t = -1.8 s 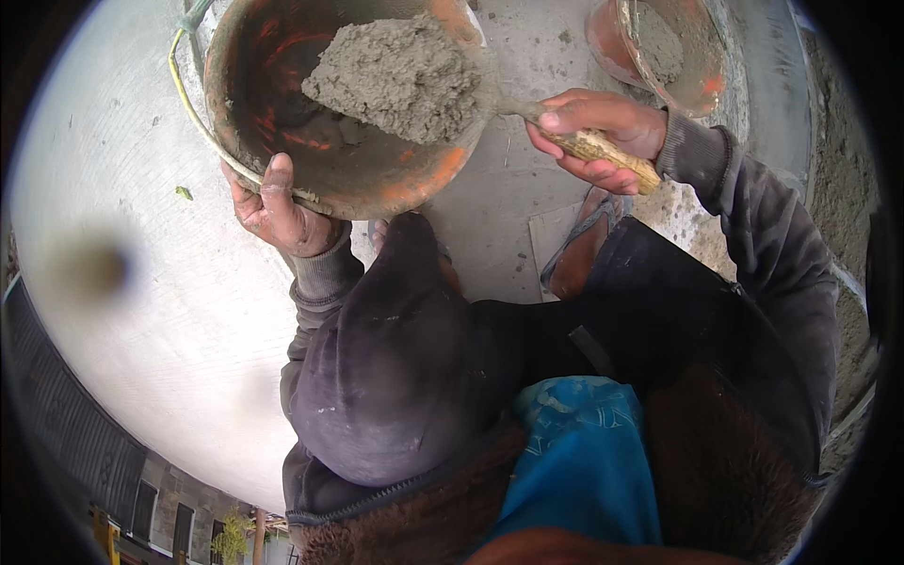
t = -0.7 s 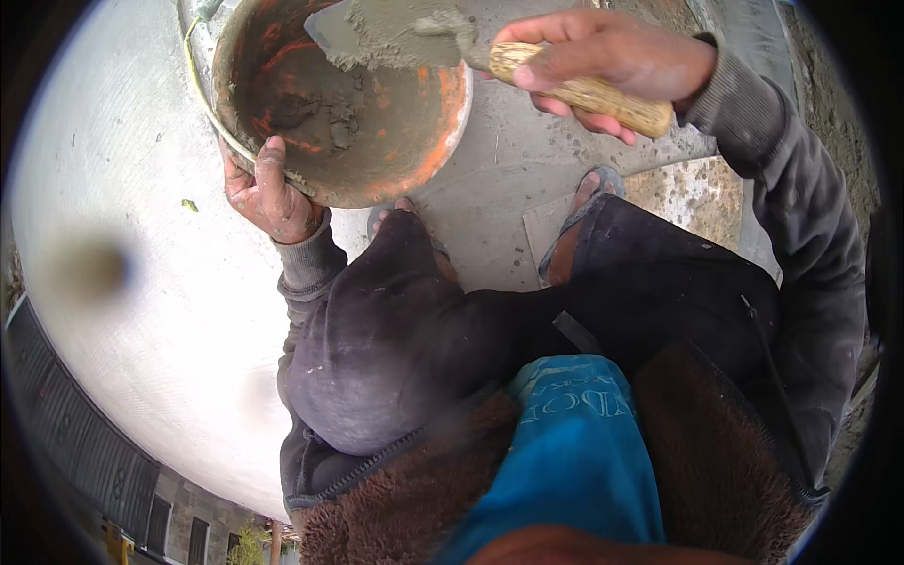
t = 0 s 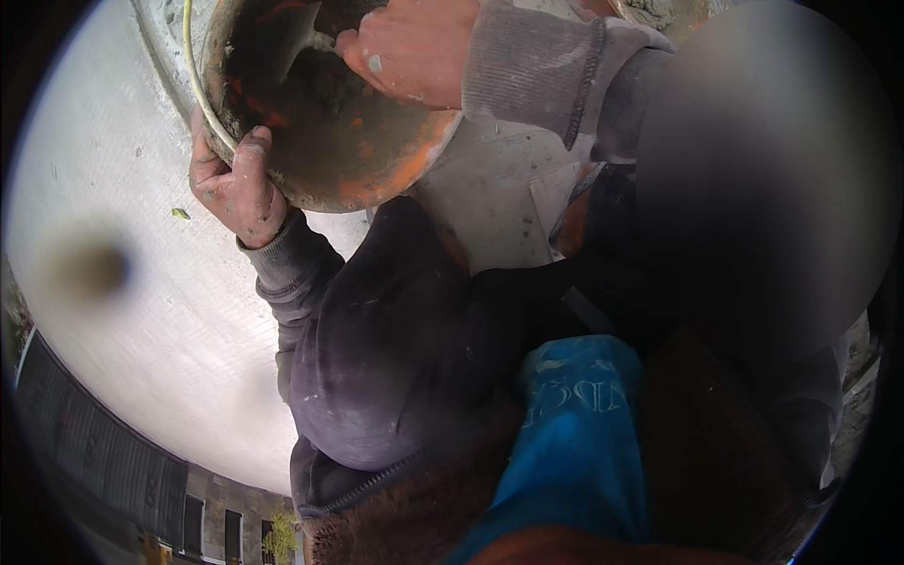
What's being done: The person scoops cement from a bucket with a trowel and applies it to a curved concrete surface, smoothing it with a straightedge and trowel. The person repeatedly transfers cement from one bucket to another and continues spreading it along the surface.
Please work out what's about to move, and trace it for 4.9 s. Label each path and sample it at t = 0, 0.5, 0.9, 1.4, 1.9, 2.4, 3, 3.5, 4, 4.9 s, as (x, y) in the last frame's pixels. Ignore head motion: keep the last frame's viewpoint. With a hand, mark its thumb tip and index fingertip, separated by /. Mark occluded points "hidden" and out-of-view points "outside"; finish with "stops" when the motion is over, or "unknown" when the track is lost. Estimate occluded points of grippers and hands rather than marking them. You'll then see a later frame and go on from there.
wooden-handled trowel: (299, 35) (371, 77) (396, 64) (367, 127) hidden (720, 10) (722, 42) (722, 84) (724, 26) outside
orange bucket with cement residue: (332, 88) (321, 83) (340, 89) (357, 76) (209, 52) (216, 46) outside stops
orange bucket of wet cement: (657, 11) (657, 11) (657, 11) (657, 11) (657, 11) (657, 11) (657, 11) (657, 11) (657, 11) outside
left hand: (254, 133)/(227, 79) (267, 128)/(237, 81) (305, 127)/(265, 75) (299, 155)/(246, 115) (180, 166)/(180, 147) (111, 146)/(132, 129) outside outside outside outside
right hand: (405, 71)/(394, 55) (428, 87)/(432, 73) (435, 99)/(412, 69) (373, 119)/(382, 159) (778, 106)/(751, 68) (713, 82)/(717, 55) (701, 96)/(701, 84) (703, 133)/(700, 123) (748, 72)/(747, 66) outside

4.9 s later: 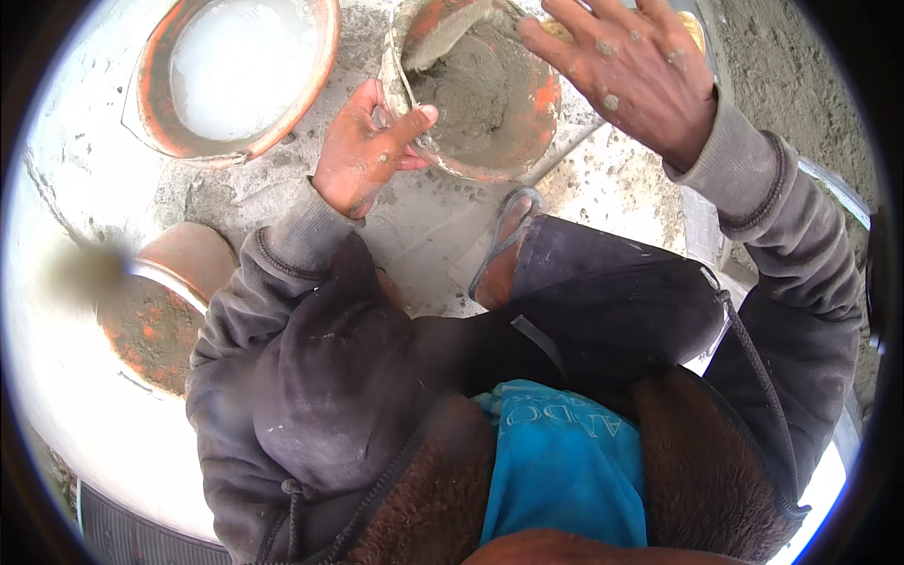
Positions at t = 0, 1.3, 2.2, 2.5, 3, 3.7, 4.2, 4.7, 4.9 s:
wooden-handled trowel: (473, 17) (518, 80) (533, 95) (521, 138) (518, 62) (475, 8) (532, 148) (527, 76) (497, 90)
orange bucket of wet cement: (473, 88) (467, 82) (495, 98) (485, 91) (483, 87) (492, 84) (508, 90) (492, 77) (489, 75)
left hand: (432, 110)/(410, 110) (425, 104)/(407, 95) (471, 107)/(455, 96) (459, 108)/(439, 101) (437, 97)/(417, 92) (441, 88)/(424, 82) (479, 109)/(466, 77) (431, 97)/(413, 80) (411, 86)/(398, 67)
right hand: (567, 44)/(539, 16) (569, 103)/(561, 76) (549, 105)/(556, 96) (548, 128)/(563, 154) (543, 105)/(545, 87) (576, 35)/(572, 21) (541, 143)/(558, 159) (569, 102)/(563, 84) (535, 124)/(539, 120)

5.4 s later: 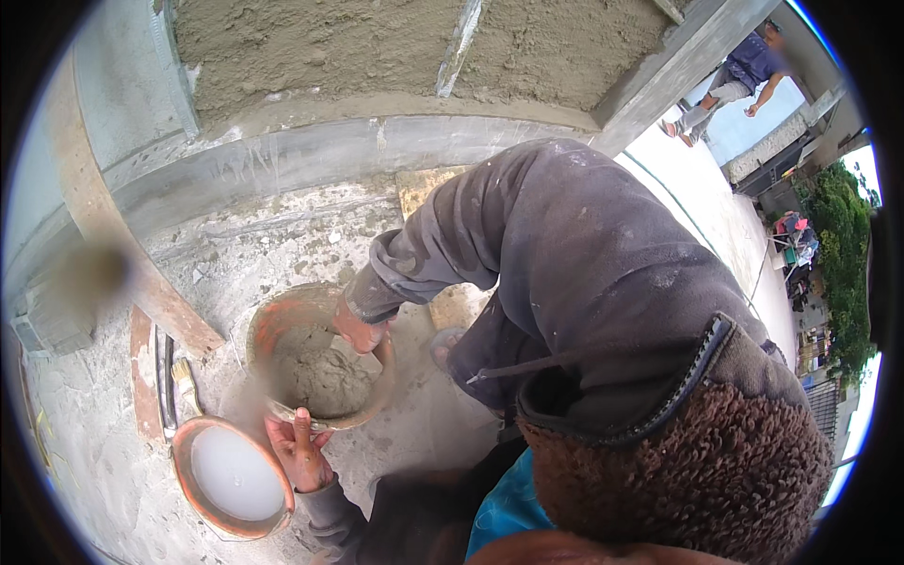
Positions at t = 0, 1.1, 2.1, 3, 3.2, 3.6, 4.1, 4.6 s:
wooden-handled trowel: (356, 353) (370, 348) (273, 291) (303, 292) (365, 306) (345, 308) (377, 336) (322, 273)
left hand: (295, 411)/(281, 401) (287, 395)/(281, 401) (289, 373)/(287, 381) (298, 371)/(294, 381) (293, 363)/(292, 371) (293, 373)/(293, 387) (304, 370)/(301, 382) (282, 390)/(284, 404)
right hand: (376, 338)/(379, 339) (359, 343)/(377, 338) (303, 282)/(287, 275) (318, 259)/(309, 252) (382, 297)/(364, 286) (356, 279)/(374, 279) (383, 311)/(375, 301) (366, 249)/(358, 230)

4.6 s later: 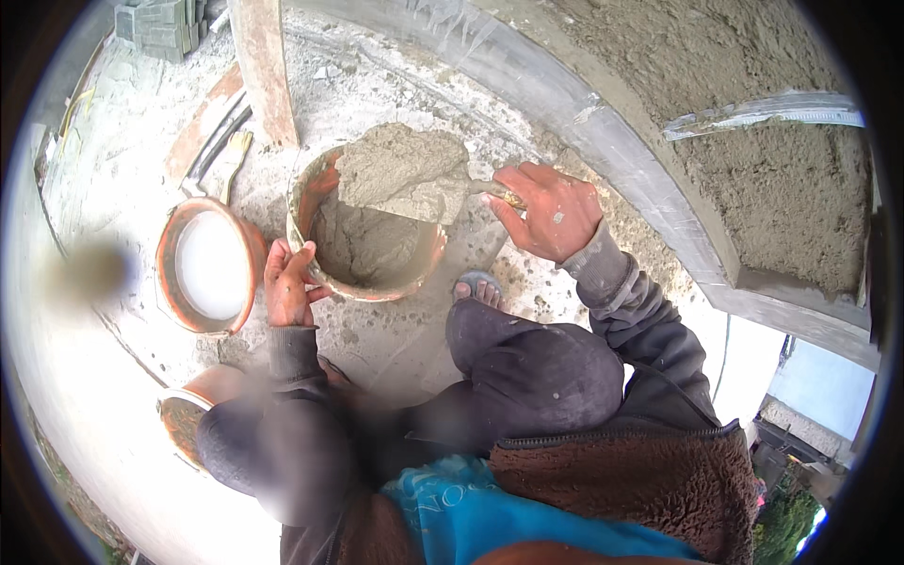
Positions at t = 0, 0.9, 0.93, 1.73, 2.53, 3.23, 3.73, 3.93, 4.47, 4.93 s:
wooden-handled trowel: (438, 184) (436, 243) (428, 239) outside outside outside outside outside (633, 44) (456, 243)
orange bucket of wet cement: (370, 222) (399, 230) (398, 231) (370, 213) (369, 212) (367, 214) (370, 213) (372, 213) (376, 218) (417, 219)
left hand: (311, 239)/(302, 250) (365, 248)/(361, 241) (365, 250)/(360, 243) (323, 229)/(318, 227) (326, 230)/(323, 230) (321, 234)/(319, 227) (322, 233)/(319, 229) (324, 232)/(321, 226) (323, 236)/(324, 225) (385, 256)/(368, 208)
right hand: (494, 204)/(503, 180) (474, 257)/(468, 232) (468, 250)/(462, 226) outside outside outside outside outside (657, 94)/(643, 102) (497, 245)/(495, 221)

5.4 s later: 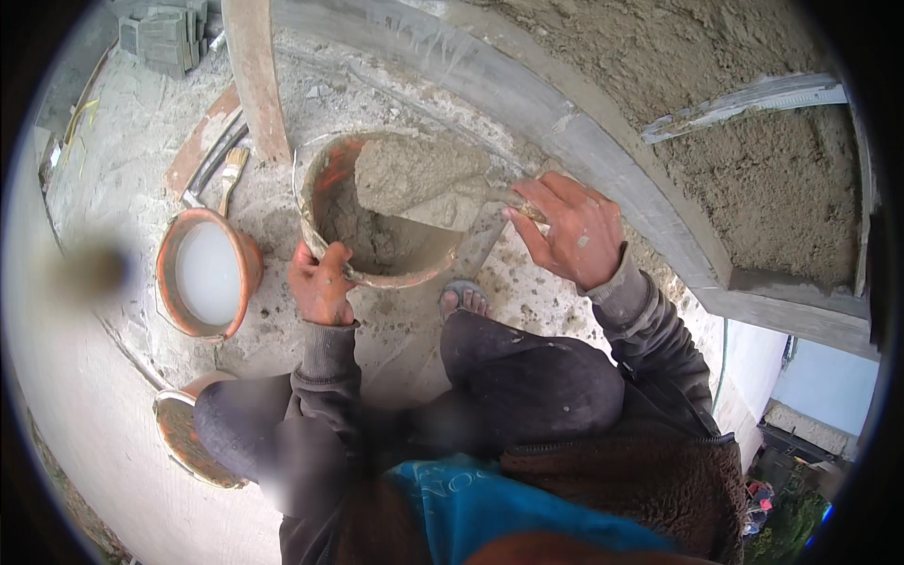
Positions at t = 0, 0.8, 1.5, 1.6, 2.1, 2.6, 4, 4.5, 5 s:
wooden-handled trowel: (455, 191) (466, 237) (455, 122) (478, 84) (472, 159) (427, 140) outside (383, 203) (448, 135)
orange bucket of wet cement: (379, 208) (416, 201) (360, 202) (344, 203) (374, 189) (351, 168) (329, 183) (356, 203) (355, 183)
left hand: (341, 246)/(336, 227) (379, 252)/(357, 203) (312, 247)/(306, 225) (303, 251)/(297, 229) (340, 244)/(326, 206) (316, 234)/(299, 206) (305, 236)/(296, 215) (322, 236)/(317, 208) (339, 233)/(314, 196)
right hand: (519, 215)/(523, 192) (514, 230)/(513, 200) (556, 157)/(563, 119) (586, 87)/(579, 61) (551, 149)/(550, 109) (502, 169)/(505, 137) outside (414, 206)/(398, 192) (508, 171)/(509, 141)

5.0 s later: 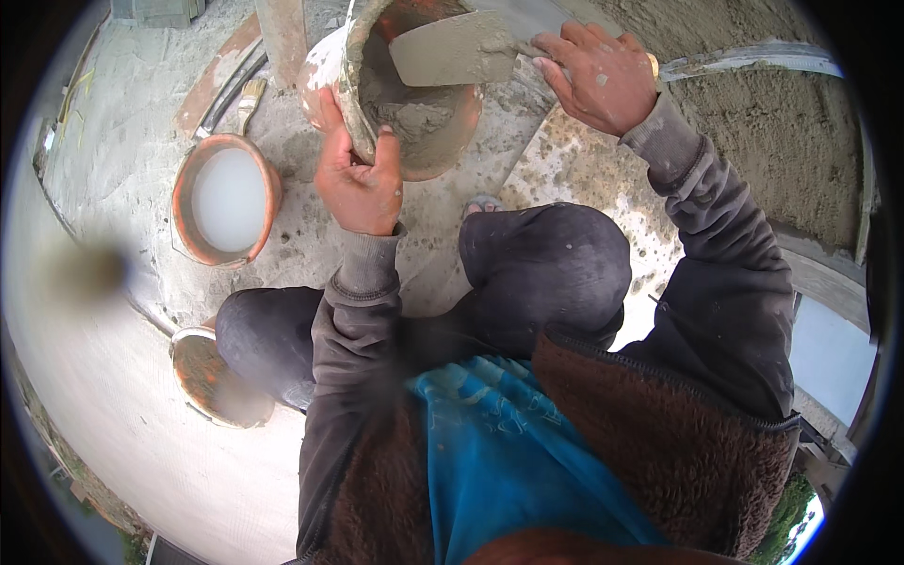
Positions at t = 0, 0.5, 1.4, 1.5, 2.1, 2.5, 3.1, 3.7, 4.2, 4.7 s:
wooden-handled trowel: (487, 49) (465, 60) (574, 72) (518, 123) (516, 46) outside outside outside (571, 1) outside
orange bucket of wet cement: (400, 85) (417, 53) (464, 65) (490, 55) (456, 50) (435, 58) (418, 74) (413, 78) (399, 84) (400, 82)
left hand: (383, 131)/(356, 98) (434, 134)/(414, 111) (443, 116)/(421, 96) (475, 122)/(446, 93) (425, 86)/(408, 88) (390, 96)/(376, 102) (388, 115)/(375, 106) (383, 115)/(373, 110) (370, 119)/(358, 110) (373, 118)/(363, 112)
right hand: (544, 84)/(543, 58) (502, 74)/(509, 56) (629, 78)/(624, 60) (566, 113)/(563, 92) (571, 77)/(582, 62) outside outside outside (647, 16)/(649, 8) outside

